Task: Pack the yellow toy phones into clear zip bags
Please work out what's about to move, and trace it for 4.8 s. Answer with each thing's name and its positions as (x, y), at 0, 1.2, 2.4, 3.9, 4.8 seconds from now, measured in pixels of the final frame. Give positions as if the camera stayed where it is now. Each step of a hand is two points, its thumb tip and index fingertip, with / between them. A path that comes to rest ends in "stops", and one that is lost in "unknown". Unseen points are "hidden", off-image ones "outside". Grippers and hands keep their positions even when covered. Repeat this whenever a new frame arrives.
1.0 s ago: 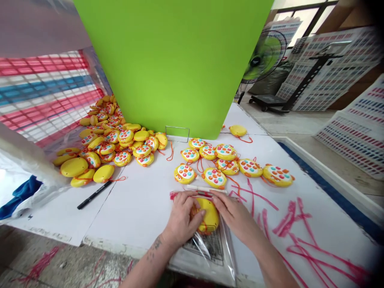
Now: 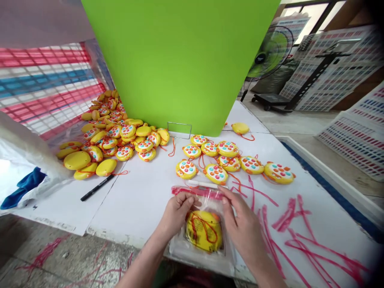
thin pink peel-off strip: (204, 193) (286, 203) (261, 231) (232, 251) (234, 247)
right hand: (223, 201)/(216, 189) (307, 198)/(305, 182) (270, 206)/(262, 200) (220, 210)/(215, 208) (223, 206)/(219, 205)

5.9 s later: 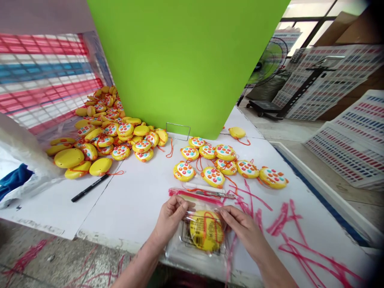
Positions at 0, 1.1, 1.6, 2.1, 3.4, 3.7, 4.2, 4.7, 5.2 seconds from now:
yellow toy phone: (213, 176) (213, 176) (213, 176) (213, 176) (211, 175) (218, 167) (222, 201) (206, 217) (206, 215)
thin pink peel-off strip: (230, 256) (245, 251) (233, 260) (255, 282) hidden hidden hidden hidden hidden
left hand: (189, 204)/(186, 208) (188, 201)/(187, 200) (186, 201)/(186, 199) (185, 200)/(185, 199) (199, 208)/(198, 207) (202, 209)/(201, 208) (204, 212)/(207, 209) (204, 208)/(205, 211) (200, 207)/(201, 208)
right hand: (221, 212)/(217, 216) (260, 249)/(256, 240) (223, 227)/(227, 236) (264, 250)/(256, 255) (207, 181)/(207, 167) (216, 172)/(215, 162) (227, 210)/(221, 192) (210, 199)/(200, 198) (221, 201)/(213, 192)

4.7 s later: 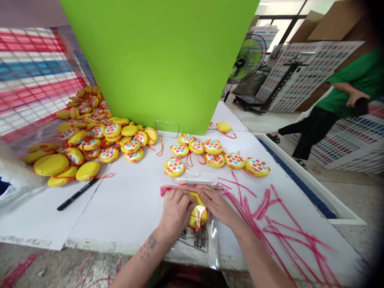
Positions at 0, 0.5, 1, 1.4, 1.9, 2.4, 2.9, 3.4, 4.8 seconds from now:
yellow toy phone: (197, 211) (197, 209) (199, 232) (201, 226) (199, 225) (199, 224) (201, 226) (202, 219) (204, 219)
clear zip bag: (197, 224) (195, 223) (199, 223) (200, 220) (199, 222) (198, 223) (200, 224) (197, 216) (199, 218)
left hand: (194, 202)/(195, 205) (190, 202)/(192, 203) (188, 198)/(185, 183) (190, 197)/(192, 205) (189, 197)/(193, 196) (189, 200)/(195, 191) (192, 202)/(199, 195) (188, 195)/(190, 191) (181, 194)/(187, 207)
right hand: (199, 194)/(191, 194) (210, 194)/(202, 187) (219, 194)/(214, 187) (217, 195)/(212, 188) (207, 202)/(198, 192) (195, 194)/(188, 184) (199, 189)/(193, 183) (243, 213)/(241, 206) (220, 197)/(217, 201)

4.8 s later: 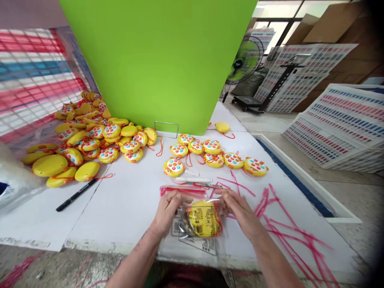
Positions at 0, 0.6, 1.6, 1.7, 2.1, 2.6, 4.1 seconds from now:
yellow toy phone: (203, 218) (340, 168) hidden hidden hidden hidden hidden
yellow toy phone: (255, 166) (255, 166) (252, 170) (256, 171) (246, 186) (216, 229) (198, 206)
clear zip bag: (199, 218) (338, 168) hidden hidden hidden hidden hidden
left hand: (181, 194)/(186, 206) (200, 214)/(202, 207) (197, 210)/(197, 213) (197, 211)/(198, 213) (198, 213)/(200, 194) (198, 212)/(199, 192) (192, 203)/(194, 206)
right hand: (218, 196)/(216, 201) (266, 166)/(269, 158) (246, 173)/(255, 162) (251, 173)/(261, 160) (244, 187)/(245, 173) (222, 237)/(210, 218) (205, 194)/(203, 196)

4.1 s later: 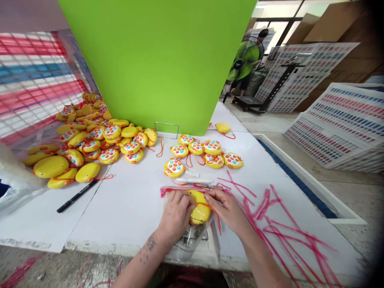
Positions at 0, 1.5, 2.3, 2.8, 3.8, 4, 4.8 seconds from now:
yellow toy phone: (199, 207) (200, 216) (198, 218) (195, 218) stops
clear zip bag: (196, 224) (201, 233) (199, 214) (195, 213) (197, 217) stops
left hand: (192, 204)/(195, 207) (195, 209)/(196, 211) (188, 198)/(182, 181) (181, 193)/(184, 197) (183, 196)/(186, 199) (182, 196)/(185, 199) (181, 193)/(185, 193)
right hand: (206, 195)/(204, 196) (212, 208)/(205, 198) (217, 197)/(214, 186) (219, 199)/(208, 193) (199, 193)/(195, 198) (199, 200)/(197, 207) (208, 182)/(200, 185)

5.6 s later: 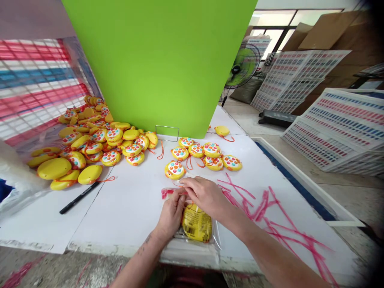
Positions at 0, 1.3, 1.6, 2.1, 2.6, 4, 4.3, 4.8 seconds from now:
yellow toy phone: (197, 222) (200, 217) (202, 217) (202, 219) (288, 136) hidden hidden hidden
yellow toy phone: (232, 163) (232, 163) (232, 163) (232, 163) (232, 163) (207, 186) (213, 183) (205, 190)
clear zip bag: (198, 220) (198, 212) (200, 214) (200, 216) (287, 136) hidden hidden hidden
left hand: (185, 196)/(190, 191) (186, 196)/(188, 196) (185, 200)/(190, 202) (185, 196)/(188, 205) (187, 197)/(191, 207) (190, 197)/(187, 196) (190, 197)/(187, 197) (193, 207)/(195, 205)
right hand: (189, 188)/(180, 184) (210, 197)/(211, 198) (220, 199)/(220, 200) (215, 194)/(211, 189) (242, 155)/(248, 144) (204, 179)/(200, 174) (209, 176)/(206, 168) (204, 183)/(199, 170)

